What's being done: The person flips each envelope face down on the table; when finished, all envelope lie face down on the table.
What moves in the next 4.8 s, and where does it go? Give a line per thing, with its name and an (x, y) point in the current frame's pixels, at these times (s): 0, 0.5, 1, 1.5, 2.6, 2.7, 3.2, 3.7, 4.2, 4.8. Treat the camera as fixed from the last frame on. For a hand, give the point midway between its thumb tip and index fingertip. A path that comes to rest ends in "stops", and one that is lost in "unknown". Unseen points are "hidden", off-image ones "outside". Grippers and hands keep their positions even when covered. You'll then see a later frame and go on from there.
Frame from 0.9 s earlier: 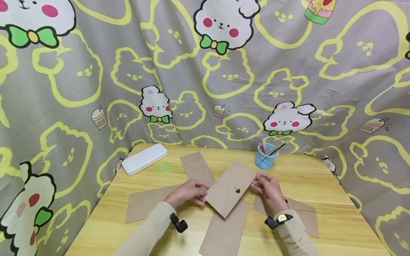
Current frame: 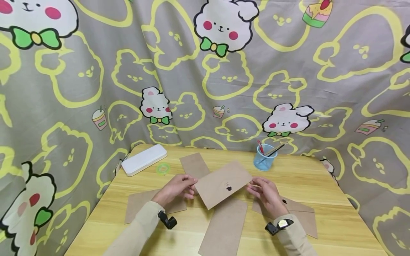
brown paper envelope: (223, 184) (224, 171) (225, 176) (227, 176) (232, 172) stops
left hand: (196, 184) (195, 173) (194, 170) (198, 167) (209, 158) (210, 158) (215, 157) (218, 160) (231, 172) (247, 186)
right hand: (255, 180) (258, 175) (258, 176) (255, 183) (256, 185) (256, 184) (255, 184) (257, 184) (281, 186) (310, 198)

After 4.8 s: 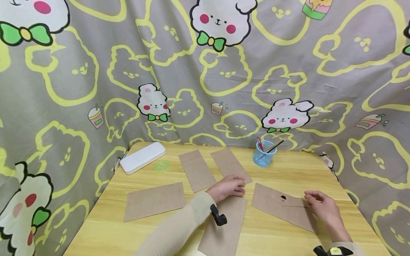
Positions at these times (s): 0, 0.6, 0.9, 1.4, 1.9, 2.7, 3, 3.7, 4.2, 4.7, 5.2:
brown paper envelope: (284, 207) (284, 207) (288, 210) (289, 210) (287, 203) (288, 199) (292, 197) (295, 205) (293, 207) (292, 207) hidden
left hand: (246, 183) (257, 191) (259, 193) (259, 195) (260, 197) (256, 191) (259, 191) (262, 196) (261, 201) (262, 202) unknown
right hand: (309, 195) (322, 205) (318, 205) (321, 205) (321, 203) (324, 201) (329, 200) (332, 202) (325, 201) (322, 200) unknown

